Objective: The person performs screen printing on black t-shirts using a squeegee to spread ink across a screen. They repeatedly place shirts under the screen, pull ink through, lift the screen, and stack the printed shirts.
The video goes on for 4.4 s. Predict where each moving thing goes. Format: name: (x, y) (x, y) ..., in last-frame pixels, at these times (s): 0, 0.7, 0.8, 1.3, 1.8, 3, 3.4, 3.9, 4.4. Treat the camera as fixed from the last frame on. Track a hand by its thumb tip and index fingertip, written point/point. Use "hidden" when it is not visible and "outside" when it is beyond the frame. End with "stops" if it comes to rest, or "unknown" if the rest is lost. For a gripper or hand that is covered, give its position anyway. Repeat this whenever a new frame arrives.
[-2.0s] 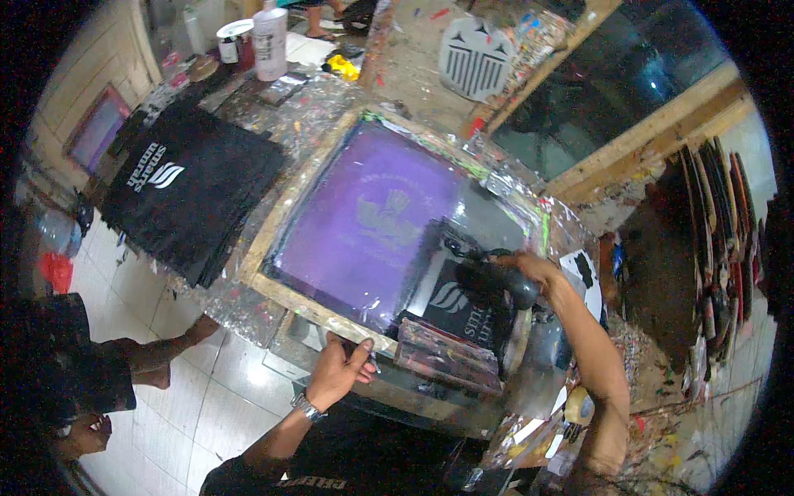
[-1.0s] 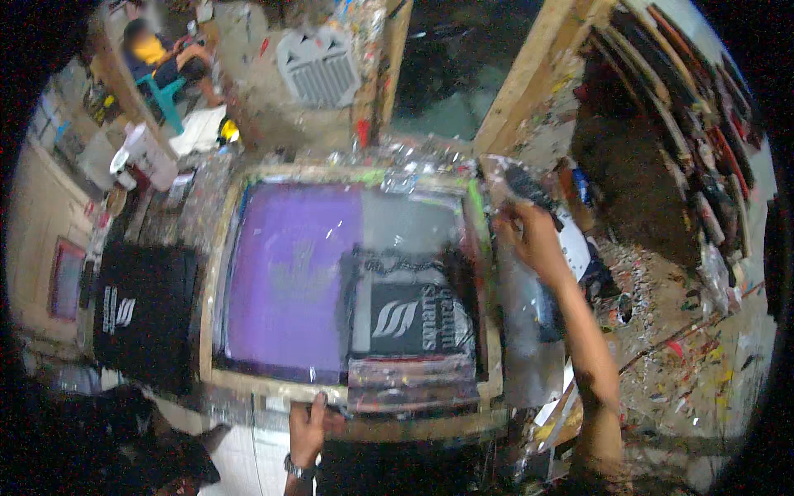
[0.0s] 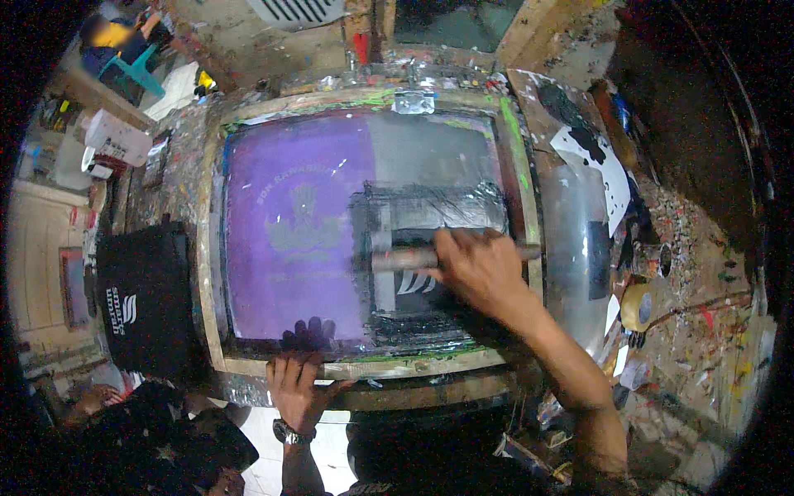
wooden screen printing frame: (366, 229) (373, 243) (368, 258) outside outside outside outside outside outside
wooden squeegee: (453, 255) (473, 355) (480, 359) hidden hidden hidden hidden hidden hidden
black shirt with logo: hidden hidden hidden (404, 277) (196, 291) hidden hidden hidden hidden
black shirt with logo: (146, 304) (146, 304) (146, 304) (146, 304) hidden (140, 312) (268, 321) (367, 316) (395, 275)
left hand: (343, 378)/(317, 357) (329, 373)/(287, 355) (310, 369)/(259, 353) (264, 255)/(244, 255) unknown
right hand: (426, 270)/(448, 244) (429, 364)/(481, 340) (437, 365)/(509, 337) unknown

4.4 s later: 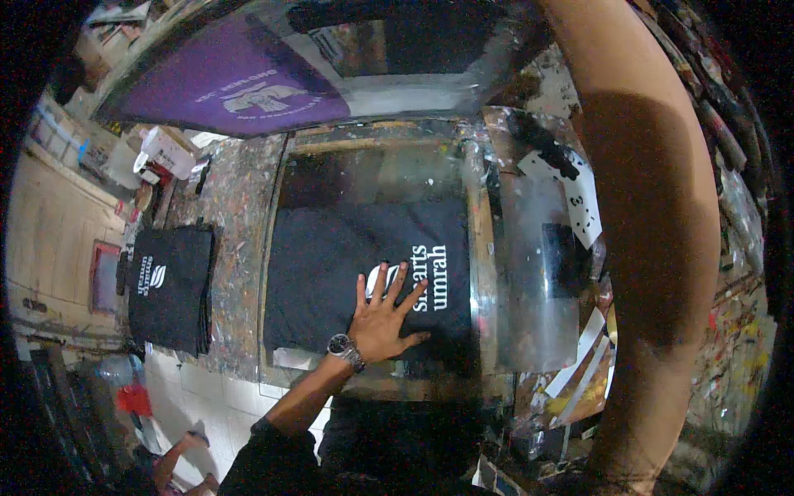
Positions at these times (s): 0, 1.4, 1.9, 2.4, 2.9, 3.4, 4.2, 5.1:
wooden screen printing frame: (335, 62) hidden hidden (334, 75) (321, 214) (355, 245) (350, 244) (346, 240)
wooden squeegee: hidden hidden hidden hidden (362, 247) (410, 331) (416, 243) (403, 330)
clear alignment sheet with black square: (546, 267) (407, 264) (408, 264) (527, 271) stops
black shirt with logo: (370, 279) (307, 272) (308, 272) (310, 275) (305, 336) (305, 336) hidden hidden
left hand: (427, 335)/(424, 282) (356, 355)/(346, 311) (359, 357)/(347, 316) (349, 349)/(337, 314) (261, 303)/(233, 263) (326, 366)/(310, 344) (328, 361)/(310, 340) (319, 353)/(292, 335)

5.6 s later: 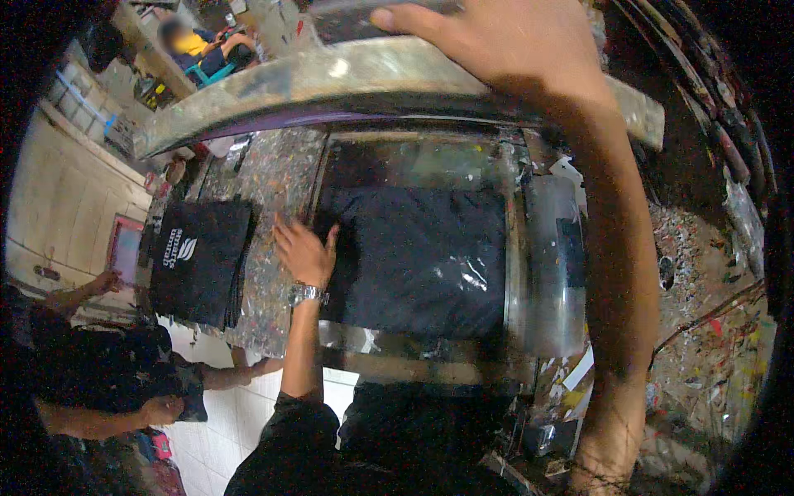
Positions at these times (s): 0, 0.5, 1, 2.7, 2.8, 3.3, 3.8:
wooden screen printing frame: (397, 99) (402, 80) (406, 75) (378, 62) (366, 65) (419, 45) (409, 61)
wooden squeegee: (391, 19) hidden hidden outside hidden hidden hidden
black shirt with logo: (409, 260) (408, 268) (413, 266) (211, 274) (211, 274) (211, 274) hidden
black shirt with logo: (201, 260) (201, 260) (201, 260) hidden hidden (237, 241) (425, 285)
left hand: (326, 222)/(299, 214) (404, 268)/(387, 245) (406, 271)/(392, 242) (312, 292)/(308, 296) (373, 308)/(367, 313) (298, 238)/(289, 219) (407, 300)/(399, 272)
right hand: (405, 20)/(497, 45) outside outside outside outside outside outside

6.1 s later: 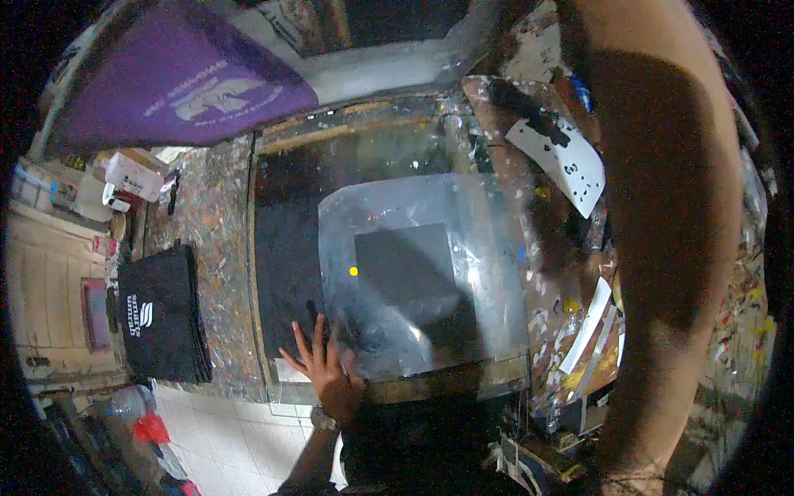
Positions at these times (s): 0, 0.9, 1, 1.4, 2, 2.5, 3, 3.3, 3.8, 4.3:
wooden screen printing frame: hidden (342, 238) (345, 238) (341, 240) (336, 238) (250, 121) (254, 65) (272, 52) (289, 36) (247, 50)
wooden squeegee: hidden (427, 327) (424, 316) (401, 209) (409, 317) (224, 10) outside hidden hidden hidden
black shirt with logo: (295, 275) (392, 263) (392, 263) (382, 265) (366, 269) (354, 271) (164, 292) (143, 311) stops
black shirt with logo: (161, 314) (161, 314) (161, 314) (161, 314) (161, 314) (161, 314) hidden hidden hidden (174, 329)
stack of black shirts: (164, 317) (164, 317) (164, 317) (164, 317) (164, 317) (164, 317) (164, 317) (164, 317) (195, 299) (174, 328)
left hand: (363, 350)/(345, 315) (336, 366)/(313, 347) (338, 366)/(315, 349) (334, 369)/(314, 351) (325, 362)/(300, 341) (260, 256)/(231, 251) (99, 309)/(88, 306) (180, 318)/(169, 316) (209, 269)/(203, 268) (210, 262)/(204, 261)

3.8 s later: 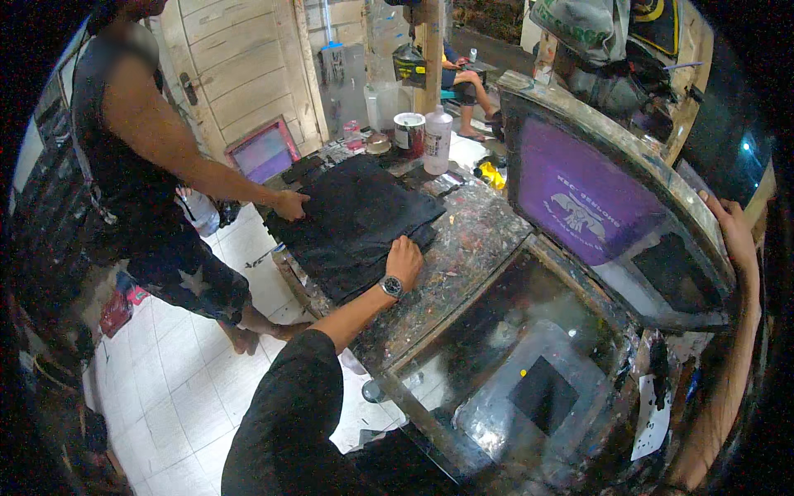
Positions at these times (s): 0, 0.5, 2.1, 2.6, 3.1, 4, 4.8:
wooden screen printing frame: (620, 217) (615, 212) (613, 218) (592, 213) (623, 233) hidden hidden
black shirt with logo: hidden (325, 243) (418, 316) (325, 216) (404, 313) (473, 330) (472, 334)
stack of black shirts: (372, 254) (328, 244) (414, 322) (324, 221) (353, 216) stops
left hand: (412, 256)/(408, 250) (409, 251)/(405, 244) (350, 332)/(349, 321) (303, 161)/(297, 148) (395, 354)/(415, 335) (451, 409)/(467, 378) (445, 411)/(471, 380)
right hand: (710, 194)/(718, 208) (702, 185)/(716, 212) (704, 182)/(710, 190) (703, 192)/(706, 208) (693, 186)/(696, 200) unknown

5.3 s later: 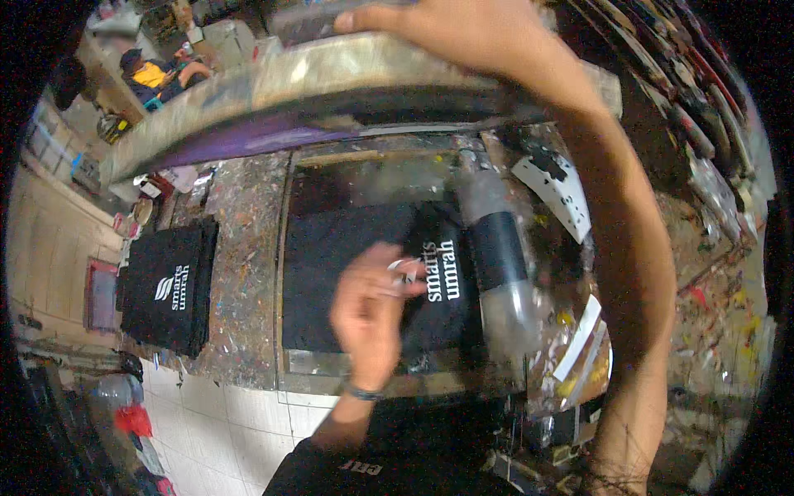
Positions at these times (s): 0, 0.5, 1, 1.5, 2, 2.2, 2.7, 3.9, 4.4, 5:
wooden screen printing frame: (360, 99) (385, 249) (375, 249) (382, 245) (379, 241) (383, 252) (378, 242) (371, 134) (345, 63) (362, 35)
wooden squeegee: (347, 20) (430, 344) (435, 296) (435, 242) (431, 216) (436, 219) (427, 221) (372, 53) outside outside
black shirt with logo: (378, 275) (378, 275) (378, 275) hidden hidden hidden hidden (396, 275) (340, 271) (141, 242)
left hand: (414, 283)/(410, 254) (325, 354)/(325, 356) (330, 346)/(331, 350) (333, 347)/(336, 350) (330, 352)/(331, 357) (328, 361)/(325, 363) (329, 355)/(328, 358) (318, 233)/(282, 211) (248, 252)/(240, 248) (162, 456)/(152, 416)
right hand: (387, 3)/(473, 35) (412, 367)/(422, 338) (422, 313)/(434, 290) (431, 259)/(427, 243) (418, 232)/(431, 207) (424, 230)/(447, 210) (417, 241)/(434, 221) (376, 71)/(468, 56) outside outside

